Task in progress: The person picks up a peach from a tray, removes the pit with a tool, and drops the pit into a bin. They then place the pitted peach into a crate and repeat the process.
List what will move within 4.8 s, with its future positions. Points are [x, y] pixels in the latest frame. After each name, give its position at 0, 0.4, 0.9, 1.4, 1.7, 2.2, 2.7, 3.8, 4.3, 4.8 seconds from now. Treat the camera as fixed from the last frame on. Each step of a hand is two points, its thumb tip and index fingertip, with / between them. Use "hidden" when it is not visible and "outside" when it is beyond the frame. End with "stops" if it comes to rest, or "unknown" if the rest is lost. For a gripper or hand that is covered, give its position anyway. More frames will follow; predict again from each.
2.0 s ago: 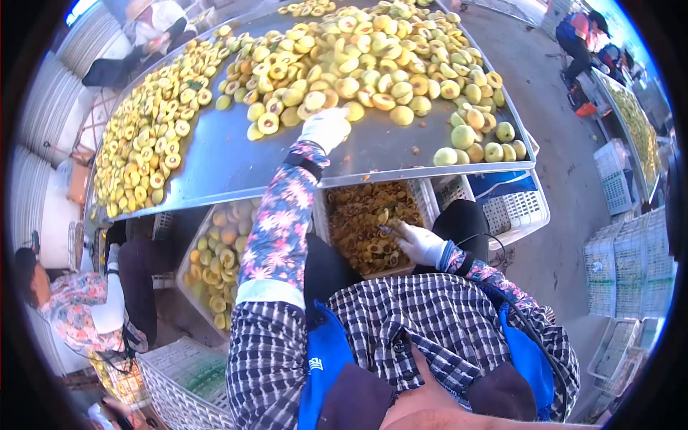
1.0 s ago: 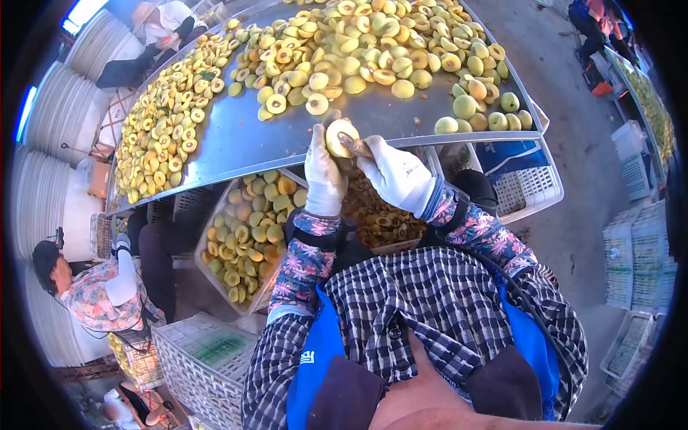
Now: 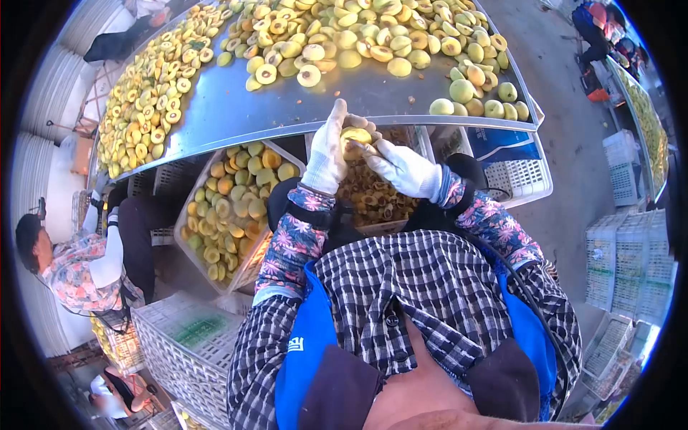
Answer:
pitting knife: [362, 148] [359, 151] [347, 153] [343, 155] [344, 162] [375, 184] [380, 183] [382, 146] [364, 127] [364, 134]
yellow peach half: [355, 139] [350, 137] [338, 138] [336, 139] [325, 135] [182, 215] hidden hidden hidden hidden
orange-yellow peach half: hidden hidden hidden hidden hidden hidden hidden [323, 97] [346, 117] [347, 123]
left hand: [337, 103]/[359, 124] [334, 104]/[352, 120] [314, 110]/[332, 123] [322, 109]/[337, 123] [300, 110]/[317, 119] [183, 210]/[188, 212] [182, 168]/[169, 166] [292, 85]/[318, 75] [319, 101]/[344, 93] [317, 106]/[339, 102]
right hand: [370, 163]/[371, 157] [365, 164]/[367, 148] [348, 157]/[351, 172] [347, 154]/[345, 175] [345, 175]/[350, 176] [376, 193]/[382, 186] [385, 194]/[393, 189] [387, 158]/[383, 133] [367, 147]/[374, 129] [369, 154]/[373, 132]

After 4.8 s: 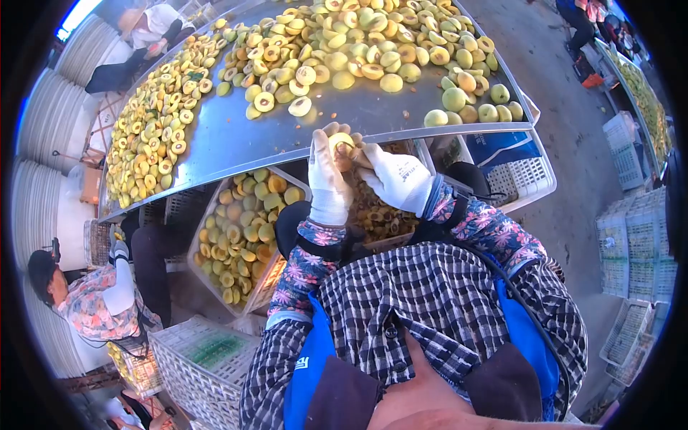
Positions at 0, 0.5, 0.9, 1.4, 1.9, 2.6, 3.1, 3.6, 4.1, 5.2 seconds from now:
pitting knife: [358, 157] [357, 157] [358, 164] [364, 163] [359, 172] [348, 185] [315, 188] [360, 192] [383, 203] [367, 151]
orange-yellow peach half: [341, 148] [341, 152] [340, 164] [342, 157] [343, 160] [330, 164] [301, 172] [264, 185] hidden hidden
left hand: [310, 135]/[332, 129] [311, 140]/[334, 128] [311, 145]/[343, 143] [312, 135]/[342, 134] [317, 142]/[343, 142] [302, 148]/[325, 146] [268, 163]/[294, 156] [238, 183]/[253, 172] [213, 267]/[201, 273] [269, 93]/[291, 85]
right hand: [364, 175]/[366, 155] [362, 172]/[367, 150] [372, 177]/[373, 162] [367, 178]/[371, 162] [358, 185]/[363, 179] [352, 177]/[353, 200] [316, 199]/[324, 198] [364, 202]/[366, 193] [387, 213]/[395, 209] [368, 168]/[370, 148]

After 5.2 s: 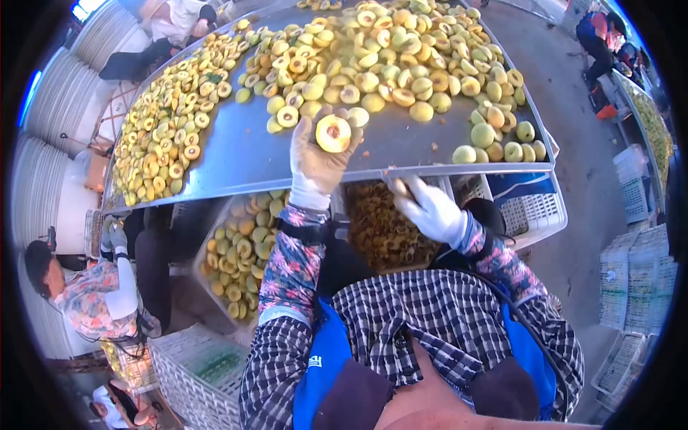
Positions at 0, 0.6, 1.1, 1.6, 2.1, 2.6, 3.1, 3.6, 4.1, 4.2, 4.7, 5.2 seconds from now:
pitting knife: [399, 187] [380, 184] [377, 196] [374, 209] [391, 217] [395, 231] [399, 229] [402, 233] [408, 186] [394, 173] [394, 189] [384, 192]
yellow peach half: [333, 133] [366, 174] [366, 180] [364, 187] [322, 188] [209, 264] hidden hidden hidden hidden hidden hidden
pale yellow peach half: [358, 117] [358, 117] [358, 117] [358, 117] [358, 117] [358, 117] [358, 117] [372, 102] [357, 145] [364, 157] [377, 176] [374, 171]
left hand: [305, 117]/[328, 110] [342, 144]/[364, 148] [344, 149]/[364, 155] [355, 162]/[369, 170] [295, 168]/[313, 169] [216, 262]/[202, 265] [211, 262]/[202, 257] [371, 120]/[371, 110] [338, 127]/[363, 128] [342, 136]/[370, 135] [360, 152]/[382, 157] [355, 159]/[364, 150]
right hand: [399, 204]/[401, 184] [387, 203]/[391, 186] [382, 200]/[371, 208] [378, 207]/[376, 225] [393, 230]/[398, 218] [397, 239]/[404, 231] [400, 240]/[407, 229] [402, 243]/[407, 231] [409, 201]/[412, 185] [397, 194]/[404, 179] [395, 207]/[404, 192] [384, 203]/[382, 202]

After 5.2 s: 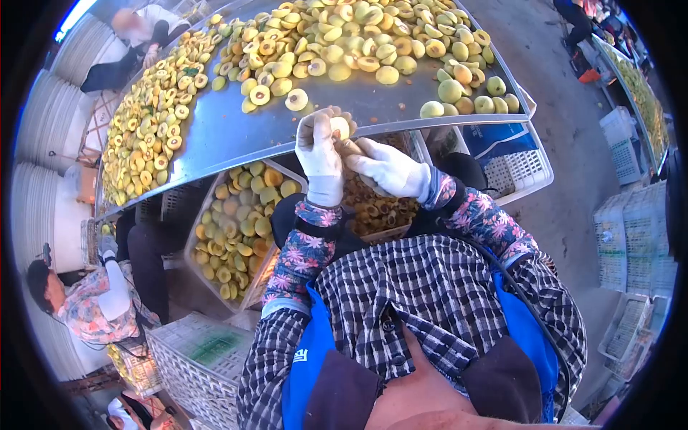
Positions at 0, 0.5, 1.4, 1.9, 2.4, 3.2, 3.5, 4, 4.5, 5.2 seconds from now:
pitting knife: [348, 148] [336, 169] [378, 196] [373, 200] [385, 193] [349, 130] [352, 132] [350, 142] [352, 151] [346, 159]
pale yellow peach half: [338, 130] [274, 161] hidden hidden hidden hidden hidden hidden hidden hidden
yellow peach half: hidden hidden hidden hidden hidden [336, 120] [336, 125] [332, 134] [335, 139] [336, 146]
left hand: [312, 116]/[323, 109] [246, 149]/[258, 147] [198, 238]/[193, 242] [275, 97]/[265, 86] [341, 83]/[336, 75] [306, 108]/[328, 99] [308, 114]/[322, 100] [293, 117]/[328, 111] [303, 115]/[338, 124] [322, 115]/[342, 131]
right hand: [348, 159]/[349, 160] [342, 181]/[342, 184] [374, 207]/[384, 205] [373, 209]/[383, 205] [389, 202]/[394, 200] [351, 152]/[362, 137] [356, 150]/[366, 136] [352, 157]/[362, 140] [359, 167]/[362, 150] [348, 167]/[351, 176]

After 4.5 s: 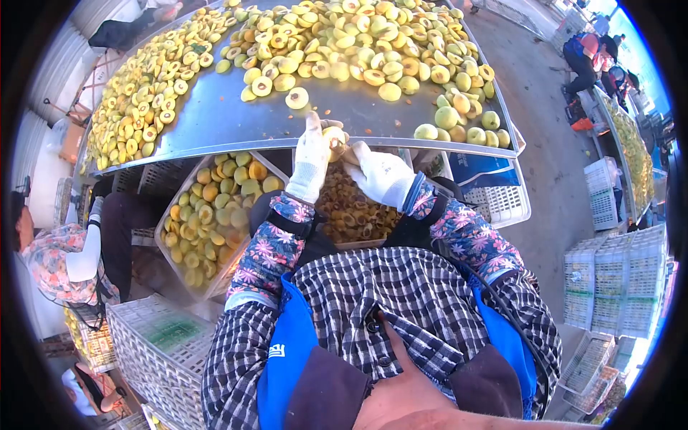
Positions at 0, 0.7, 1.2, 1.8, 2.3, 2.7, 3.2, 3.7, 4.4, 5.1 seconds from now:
pitting knife: [348, 155] [342, 161] [322, 166] [305, 171] [303, 178] [301, 184] [343, 178] [350, 202] [359, 197] [370, 190]
yellow peach half: [333, 141] [334, 147] [316, 151] [298, 156] [298, 166] [299, 169] [237, 174] hidden hidden hidden
left hand: [308, 111]/[338, 127] [328, 114]/[342, 133] [305, 120]/[324, 138] [270, 129]/[298, 139] [274, 143]/[299, 148] [278, 140]/[303, 153] [217, 171]/[231, 161] [211, 168]/[193, 167] [197, 187]/[186, 176] [378, 78]/[372, 64]
right hand: [352, 171]/[357, 155] [344, 168]/[343, 178] [326, 170]/[327, 183] [305, 182]/[308, 187] [307, 187]/[309, 195] [307, 182]/[308, 202] [345, 185]/[351, 192] [349, 211]/[358, 213] [362, 206]/[368, 207] [374, 201]/[370, 200]

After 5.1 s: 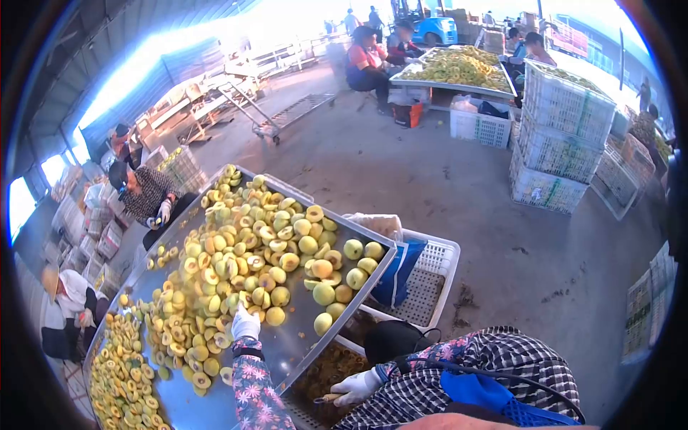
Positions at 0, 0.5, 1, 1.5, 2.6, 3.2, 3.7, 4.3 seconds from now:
pitting knife: [328, 399] [331, 383] [271, 390] [280, 393] [291, 396] [300, 411] outside [322, 411]
orange-yellow peach half: [241, 304] [254, 350] [255, 390] [267, 403] [273, 396] [282, 400] [266, 429] hidden
left hand: [256, 313]/[243, 305] [253, 354]/[248, 339] [227, 401]/[237, 374] [259, 411]/[250, 383] [247, 400]/[259, 385] [269, 398]/[272, 393] [252, 427]/[250, 422] outside
right hand: [336, 405]/[336, 400] [349, 392]/[334, 391] [281, 399]/[281, 387] [284, 402]/[267, 383] [303, 406]/[296, 391] [301, 416]/[306, 414] [296, 426]/outside [329, 413]/[335, 416]

